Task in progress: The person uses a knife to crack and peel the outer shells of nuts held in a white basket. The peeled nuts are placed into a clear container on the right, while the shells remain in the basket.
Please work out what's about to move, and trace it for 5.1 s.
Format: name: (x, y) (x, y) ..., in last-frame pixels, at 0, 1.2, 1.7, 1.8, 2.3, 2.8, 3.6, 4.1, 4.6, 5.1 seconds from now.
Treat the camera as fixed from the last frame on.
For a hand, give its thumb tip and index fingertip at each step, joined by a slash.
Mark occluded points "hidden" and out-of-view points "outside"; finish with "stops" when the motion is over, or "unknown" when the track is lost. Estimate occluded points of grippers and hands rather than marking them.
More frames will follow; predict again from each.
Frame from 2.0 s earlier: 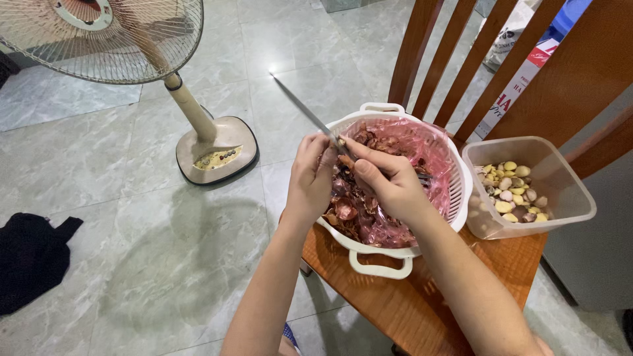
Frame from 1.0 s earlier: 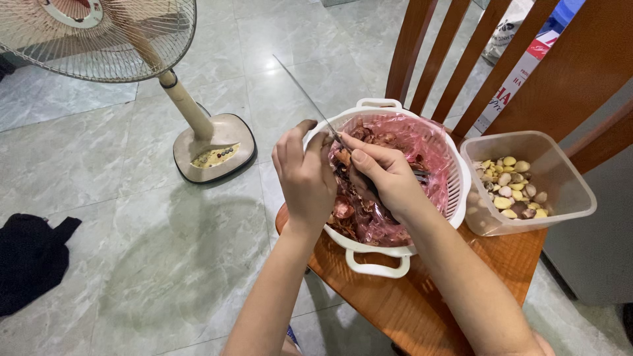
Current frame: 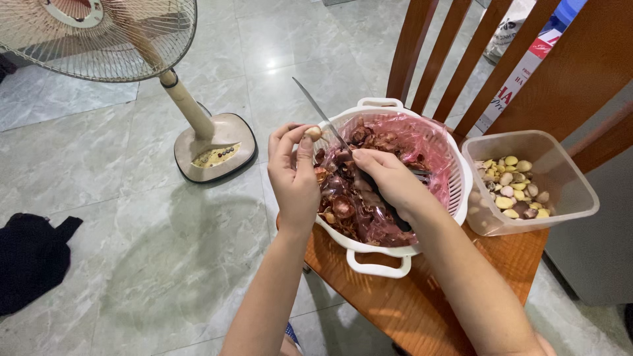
black-handled kitchen knife: (339, 139) (319, 133) (331, 132) (333, 131) (346, 132) (347, 132) (321, 140) (322, 136) (343, 127) (346, 130)
small round nut: (313, 133) (314, 142) (312, 130) (315, 130) (329, 133) (335, 137) (330, 134) (333, 137) (337, 139) (339, 142)
left hand: (307, 137)/(316, 131) (315, 143)/(324, 135) (304, 136)/(313, 127) (308, 136)/(316, 125) (324, 141)/(325, 127) (336, 148)/(331, 132) (329, 151)/(324, 132) (331, 152)/(326, 139) (339, 149)/(334, 132) (341, 152)/(337, 139)
right hand: (353, 149)/(346, 166) (340, 165)/(334, 133) (355, 154)/(331, 137) (359, 151)/(331, 136) (366, 142)/(336, 146) (366, 144)/(339, 133) (341, 167)/(338, 121) (349, 166)/(337, 126) (366, 146)/(348, 124) (369, 148)/(346, 128)

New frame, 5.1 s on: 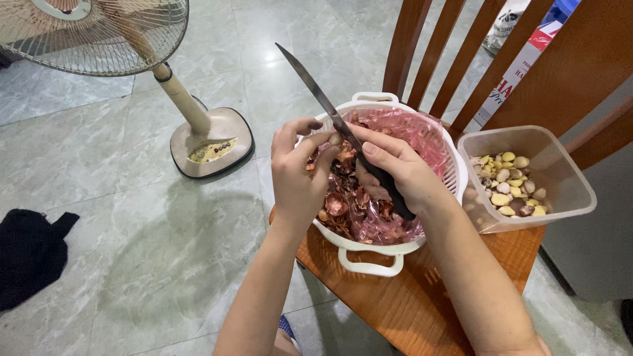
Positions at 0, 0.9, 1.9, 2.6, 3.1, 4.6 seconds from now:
black-handled kitchen knife: (341, 127) (338, 116) (318, 133) (320, 129) (336, 122) (334, 115)
small round nut: (334, 138) (330, 128) (324, 133) (320, 133) (320, 131) (326, 127)
left hand: (336, 149)/(332, 136) (327, 142)/(332, 127) (320, 138)/(319, 132) (319, 137)/(320, 130) (319, 135)/(323, 125) (323, 136)/(324, 117)
right hand: (365, 145)/(342, 124) (367, 147)/(347, 121) (351, 167)/(334, 130) (348, 160)/(333, 131) (363, 147)/(332, 134) (356, 146)/(341, 121)

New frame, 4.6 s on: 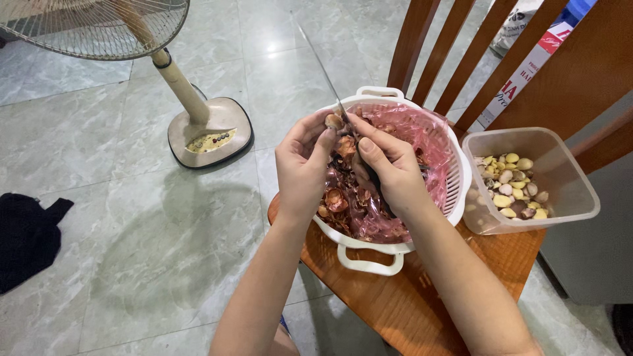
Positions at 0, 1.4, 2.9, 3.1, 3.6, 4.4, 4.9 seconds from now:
black-handled kitchen knife: (342, 109) (314, 134) (317, 126) (316, 127) (316, 124) (337, 112) (335, 115)
left hand: (330, 130)/(332, 111) (323, 135)/(330, 131) (321, 133)/(326, 122) (320, 131)/(322, 119) (322, 130)/(323, 126) (324, 126)/(332, 111) (323, 127)/(333, 110)
right hand: (364, 142)/(349, 116) (352, 165)/(339, 131) (351, 165)/(342, 127) (350, 164)/(341, 127) (344, 160)/(339, 127) (365, 152)/(342, 125) (362, 152)/(339, 127)

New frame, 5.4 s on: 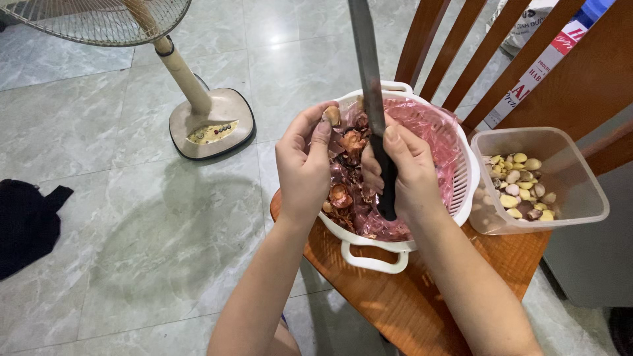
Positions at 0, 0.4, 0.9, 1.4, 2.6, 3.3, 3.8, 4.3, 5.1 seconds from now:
black-handled kitchen knife: (374, 107) (359, 115) (348, 115) (344, 113) (356, 108) (357, 110) (331, 127) (321, 137) (319, 145)
small round nut: (331, 116) (332, 114) (338, 118) (339, 119) (337, 116) (338, 123) (336, 136) (335, 137) (329, 137)
left hand: (327, 121)/(337, 106) (329, 121)/(332, 104) (335, 126)/(331, 111) (336, 127)/(332, 114) (337, 124)/(342, 106) (340, 134)/(340, 116) (337, 142)/(337, 135) (333, 147)/(335, 133) (326, 146)/(329, 134)
right hand: (391, 131)/(367, 103) (375, 135)/(360, 115) (367, 144)/(351, 117) (365, 146)/(348, 116) (383, 139)/(349, 124) (376, 135)/(360, 104) (375, 164)/(351, 125) (372, 177)/(348, 129) (363, 181)/(344, 136)

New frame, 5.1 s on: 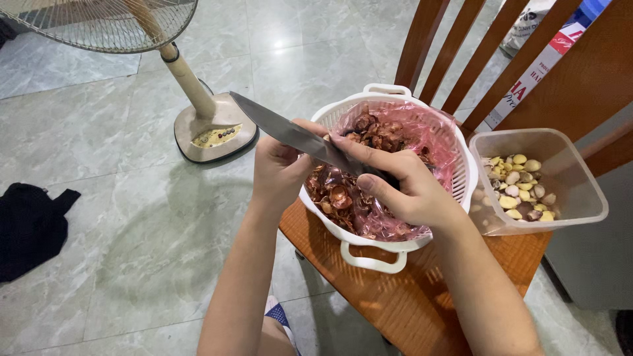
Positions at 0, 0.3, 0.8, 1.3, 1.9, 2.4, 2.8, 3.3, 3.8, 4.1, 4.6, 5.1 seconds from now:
black-handled kitchen knife: (315, 146) (312, 150) (313, 139) (338, 119) (319, 139) (319, 144) (319, 136) (321, 135) (323, 134) (321, 137) (324, 131) (339, 119)
small round nut: (325, 139) (324, 141) (328, 139) (332, 136) (331, 130) (330, 134) (331, 132) (331, 130) (332, 128) (332, 129) stops
left hand: (322, 148)/(325, 136) (324, 153)/(325, 139) (322, 153)/(324, 133) (332, 148)/(332, 130) (322, 143)/(331, 123) (325, 153)/(330, 128) (324, 150)/(325, 136) (327, 147)/(328, 133) (321, 141)/(329, 125) (327, 144)/(333, 126) (325, 144)/(329, 135) (332, 141)/(336, 129)
right hand: (358, 182)/(339, 138) (359, 184)/(338, 139) (357, 175)/(338, 138) (366, 155)/(348, 122) (357, 172)/(341, 121) (355, 174)/(339, 126) (356, 170)/(339, 126) (357, 169)/(340, 124) (361, 170)/(349, 121) (359, 171)/(344, 123) (358, 166)/(344, 126) (367, 154)/(349, 123)

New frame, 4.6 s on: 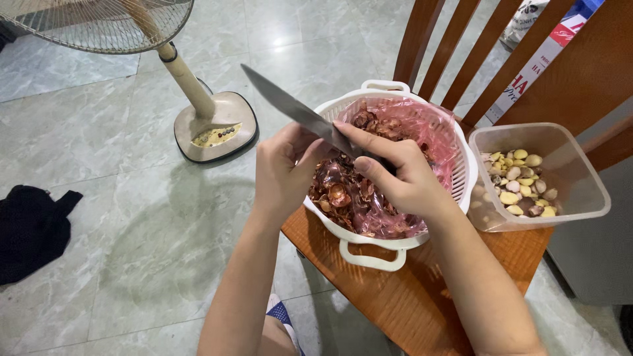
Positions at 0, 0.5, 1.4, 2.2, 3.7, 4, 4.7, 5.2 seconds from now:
black-handled kitchen knife: (320, 128) (336, 115) (318, 133) (322, 123) (346, 118) (351, 119) (363, 119) (389, 111)
small round nut: (330, 128) (330, 130) hidden (323, 127) (319, 126) (321, 127) (334, 130) (393, 147)
left hand: (322, 141)/(326, 132) (329, 138)/(333, 125) (321, 143)/(325, 133) (319, 133)/(328, 108) (321, 125)/(329, 135) (321, 127)/(327, 138) (334, 130)/(335, 136) (397, 149)/(393, 147)
right hand: (356, 163)/(341, 122) (365, 151)/(346, 119) (354, 165)/(337, 126) (355, 156)/(337, 127) (372, 144)/(354, 125) (371, 146)/(355, 112) (382, 138)/(364, 129) (398, 129)/(401, 101)

